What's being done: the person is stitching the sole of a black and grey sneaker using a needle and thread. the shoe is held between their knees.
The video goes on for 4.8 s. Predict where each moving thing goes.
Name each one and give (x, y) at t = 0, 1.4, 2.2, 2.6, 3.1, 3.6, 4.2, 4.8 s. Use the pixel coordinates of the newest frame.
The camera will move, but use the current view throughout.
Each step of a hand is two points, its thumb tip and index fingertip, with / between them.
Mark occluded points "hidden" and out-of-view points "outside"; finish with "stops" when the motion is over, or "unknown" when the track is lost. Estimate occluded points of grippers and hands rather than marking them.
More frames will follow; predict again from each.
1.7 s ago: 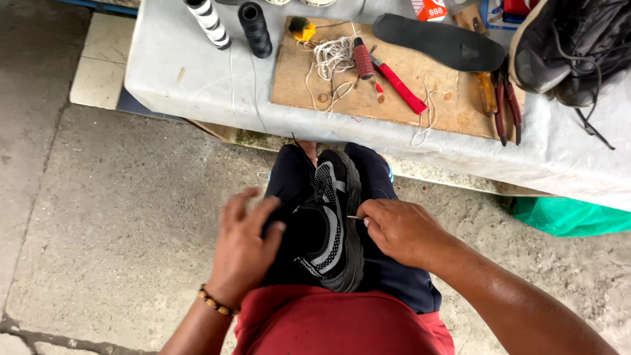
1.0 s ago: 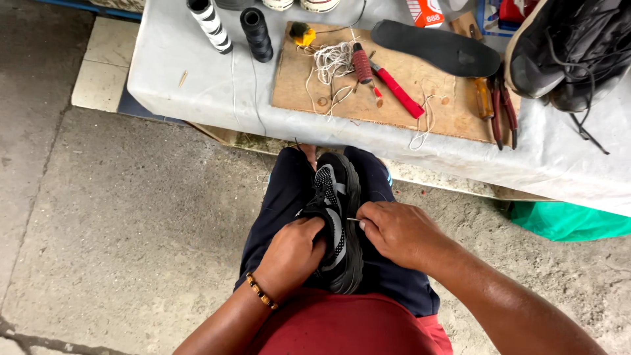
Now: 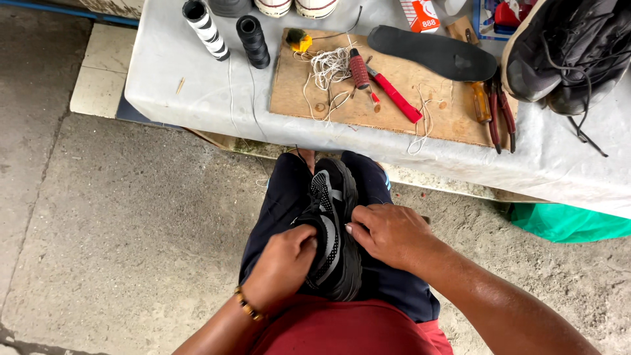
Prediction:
stitching awl: (357, 225) (362, 217) (401, 225) (360, 221) (358, 221) (361, 225) (380, 208) (369, 234)
black thread: (312, 237) (255, 224) hidden hidden hidden (315, 230) (360, 208) hidden
left hand: (313, 242)/(316, 246) (259, 226)/(254, 212) (324, 229)/(332, 225) (327, 228)/(329, 234) (323, 260)/(323, 256) (326, 236)/(329, 235) (326, 231)/(329, 235) (334, 245)/(324, 249)
right hand: (350, 228)/(362, 226) (368, 221)/(360, 214) (391, 209)/(385, 200) (353, 220)/(351, 216) (355, 219)/(354, 219) (352, 224)/(355, 220) (363, 211)/(361, 200) (382, 242)/(366, 226)

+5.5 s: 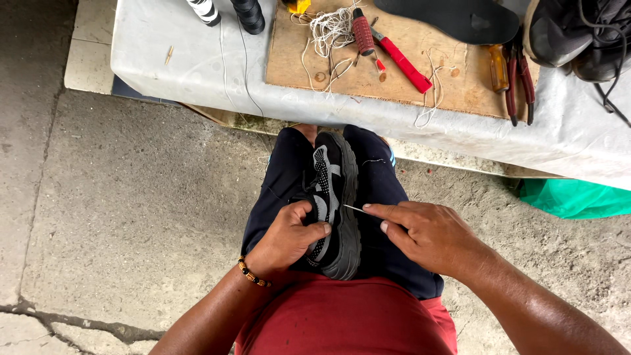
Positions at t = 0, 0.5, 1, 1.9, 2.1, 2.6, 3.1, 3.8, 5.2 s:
stitching awl: (372, 214) (372, 214) (363, 212) (362, 207) (363, 208) (360, 207) (360, 207) (402, 221) (376, 223)
black thread: hidden hidden hidden (308, 228) (317, 214) (311, 223) (315, 210) (366, 201) (360, 218)
left hand: (335, 224)/(324, 226) (335, 223)/(323, 227) (338, 229)/(323, 214) (304, 231)/(310, 233) (317, 219)/(327, 208) (308, 223)/(316, 221) (320, 216)/(329, 213) (320, 214)/(325, 208) (356, 218)/(356, 211)
right hand: (386, 221)/(365, 207) (388, 221)/(366, 209) (384, 217)/(359, 209) (359, 210)/(362, 206) (361, 211)/(363, 208) (360, 210)/(360, 208) (353, 212)/(363, 209) (390, 191)/(383, 215) (383, 225)/(370, 226)

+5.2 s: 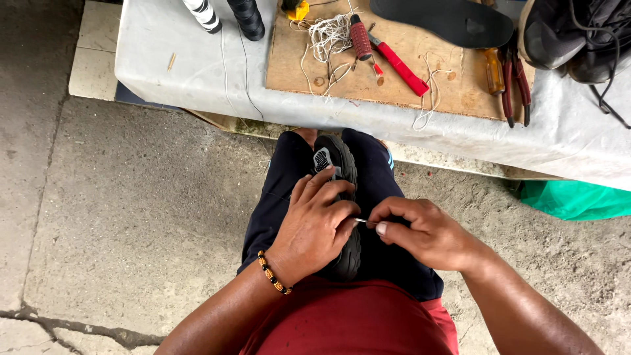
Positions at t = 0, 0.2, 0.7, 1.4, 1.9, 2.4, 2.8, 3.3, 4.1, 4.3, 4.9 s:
stitching awl: (375, 225) (407, 233) (369, 211) (367, 206) (377, 200) (390, 225) (377, 203) (406, 203) (366, 208) (366, 209) (363, 212)
black thread: (359, 220) (371, 216) (350, 202) (346, 195) (355, 197) (359, 198) (356, 198) (365, 202) (355, 209) (355, 210) (289, 205)
left hand: (356, 220)/(355, 213) (367, 225)/(366, 222) (346, 191)/(343, 194) (341, 187)/(340, 189) (350, 196)/(350, 196) (352, 200)/(350, 201) (351, 199)/(351, 198) (311, 219)/(327, 204) (316, 224)/(320, 215) (327, 222)/(317, 218) (293, 207)/(277, 219)
right hand: (382, 226)/(370, 228) (400, 209)/(384, 206) (372, 214)/(365, 207) (371, 211)/(364, 204) (384, 201)/(376, 195) (382, 207)/(372, 208) (364, 205)/(359, 186) (389, 199)/(382, 204) (341, 221)/(368, 222) (342, 224)/(371, 226) (341, 223)/(371, 228)

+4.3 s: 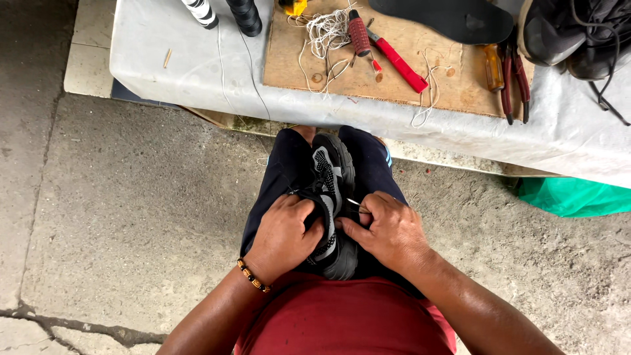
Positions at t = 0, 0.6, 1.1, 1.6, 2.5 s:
black and grey sneaker: (331, 206) (327, 206) (326, 205) (331, 200) (325, 173)
stitching awl: (364, 206) (361, 209) (377, 206) (366, 251) (411, 148)
black thread: (353, 207) (287, 202) (263, 197) (285, 195) (334, 191)
left hand: (324, 219)/(314, 215) (291, 204)/(274, 216) (268, 196)/(264, 196) (346, 238)/(317, 243) (334, 198)/(334, 197)
right hand: (340, 220)/(369, 223) (338, 220)/(368, 224) (353, 221)/(364, 205) (339, 277)/(348, 207) (396, 148)/(396, 138)

